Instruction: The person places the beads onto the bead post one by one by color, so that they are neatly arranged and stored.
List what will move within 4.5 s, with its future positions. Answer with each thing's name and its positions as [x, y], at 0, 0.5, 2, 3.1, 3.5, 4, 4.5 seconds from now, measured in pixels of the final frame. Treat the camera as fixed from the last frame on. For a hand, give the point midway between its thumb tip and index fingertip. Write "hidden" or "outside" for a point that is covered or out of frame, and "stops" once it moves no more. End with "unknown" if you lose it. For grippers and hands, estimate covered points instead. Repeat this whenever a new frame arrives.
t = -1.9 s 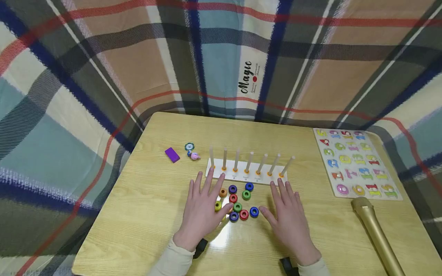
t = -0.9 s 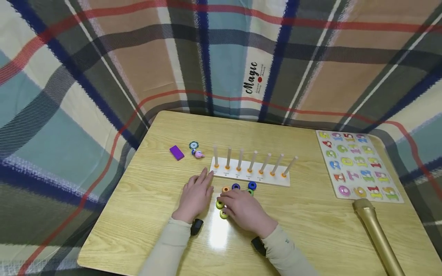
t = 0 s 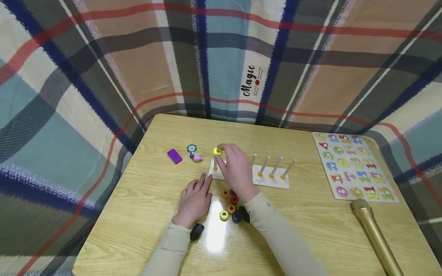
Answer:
yellow bead: [218, 151] [216, 168] stops
yellow bead: [224, 215] [224, 215] [214, 148] [216, 165] stops
orange bead: [226, 193] [226, 193] [226, 193] [232, 175] [233, 151] [229, 168] [229, 168]
right hand: [212, 154] [211, 150] [206, 148] [226, 176] [228, 152] [227, 149] [240, 189]

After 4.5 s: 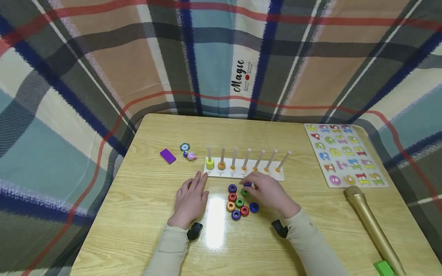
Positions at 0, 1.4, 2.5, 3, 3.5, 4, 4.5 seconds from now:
orange bead: [231, 206] [230, 150] [222, 164] stops
dark purple bead: [232, 189] [232, 189] [232, 189] [233, 187] [239, 156] [233, 168] [233, 168]
right hand: [235, 186] [225, 151] [227, 168] [228, 187] [235, 158] [232, 149] [224, 203]

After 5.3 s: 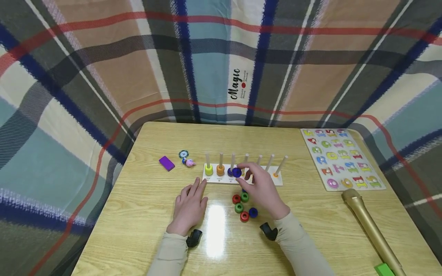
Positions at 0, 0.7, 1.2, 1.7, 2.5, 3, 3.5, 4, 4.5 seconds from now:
dark purple bead: [237, 172] [235, 152] [232, 169] stops
blue bead: [244, 190] [244, 190] [244, 190] [247, 189] [257, 161] [250, 153] [244, 173] stops
right hand: [233, 173] [230, 152] [237, 158] [242, 188] [253, 161] [245, 153] [244, 154] [247, 189] [248, 204]

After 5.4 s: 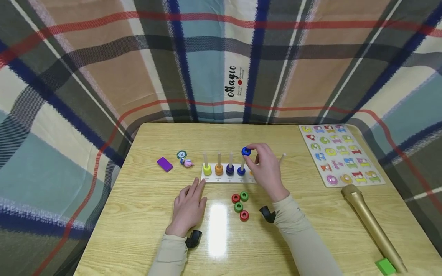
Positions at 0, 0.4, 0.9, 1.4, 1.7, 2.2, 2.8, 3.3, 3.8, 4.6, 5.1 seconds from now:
blue bead: [246, 152] [242, 168] stops
green bead: [244, 196] [244, 196] [246, 196] [264, 158] [260, 153] [253, 172] stops
green bead: [238, 207] [238, 207] [238, 207] [238, 207] [238, 207] [238, 207] [242, 203] [264, 164] [259, 154] [253, 168] [253, 168]
red bead: [235, 198] [235, 198] [235, 198] [235, 198] [235, 198] [235, 198] [235, 198] [235, 198] [235, 198] [236, 197] [255, 175]
right hand: [241, 152] [243, 159] [238, 198] [258, 159] [254, 154] [251, 159] [234, 203] [257, 166] [253, 153] [229, 195] [250, 176]

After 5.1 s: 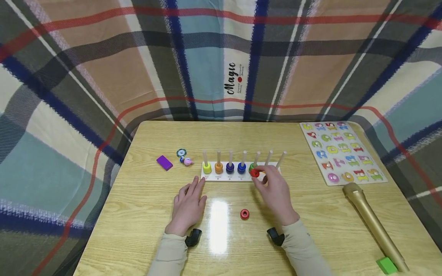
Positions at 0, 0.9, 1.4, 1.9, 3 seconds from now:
red bead: [255, 173] [272, 151] [264, 170] stops
red bead: [244, 214] [244, 214] [244, 214] [246, 211] [264, 167]
right hand: [250, 174] [267, 151] [267, 156] [238, 212] [269, 154]

